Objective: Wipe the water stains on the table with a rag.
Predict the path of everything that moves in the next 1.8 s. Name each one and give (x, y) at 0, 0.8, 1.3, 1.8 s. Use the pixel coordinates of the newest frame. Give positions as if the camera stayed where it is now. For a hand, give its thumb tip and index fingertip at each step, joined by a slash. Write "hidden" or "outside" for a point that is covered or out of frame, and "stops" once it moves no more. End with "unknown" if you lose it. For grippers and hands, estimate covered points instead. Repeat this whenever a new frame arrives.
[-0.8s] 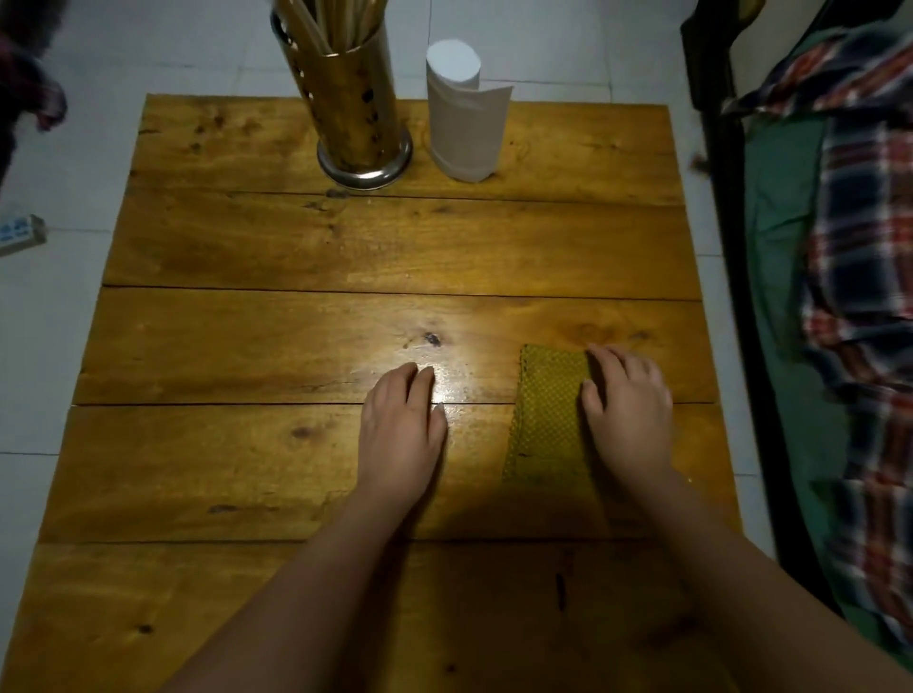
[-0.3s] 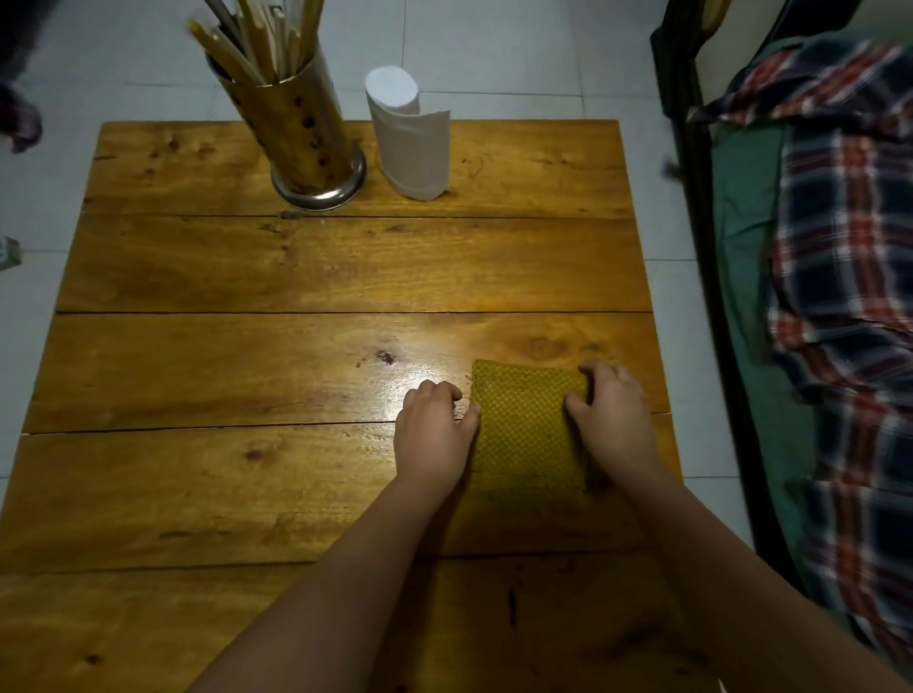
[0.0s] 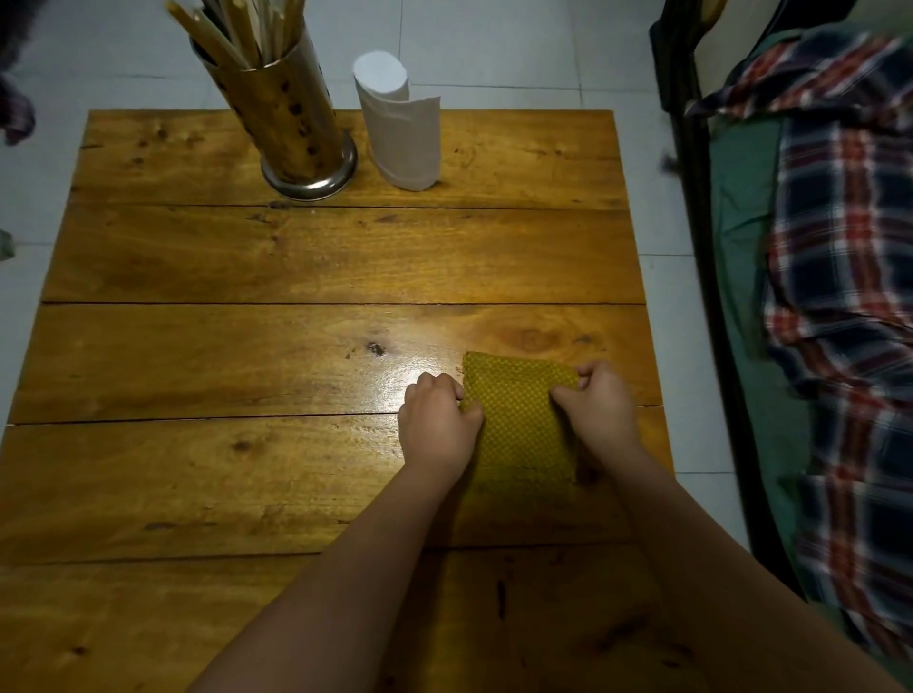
yellow textured rag: (521, 420) (380, 333) (145, 228) (142, 207)
left hand: (474, 397)/(461, 396) (357, 349)/(339, 321) (126, 249)/(131, 236) (99, 193)/(98, 171)
right hand: (555, 385)/(569, 372) (404, 301)/(404, 291) (179, 186)/(171, 177) (182, 169)/(189, 151)

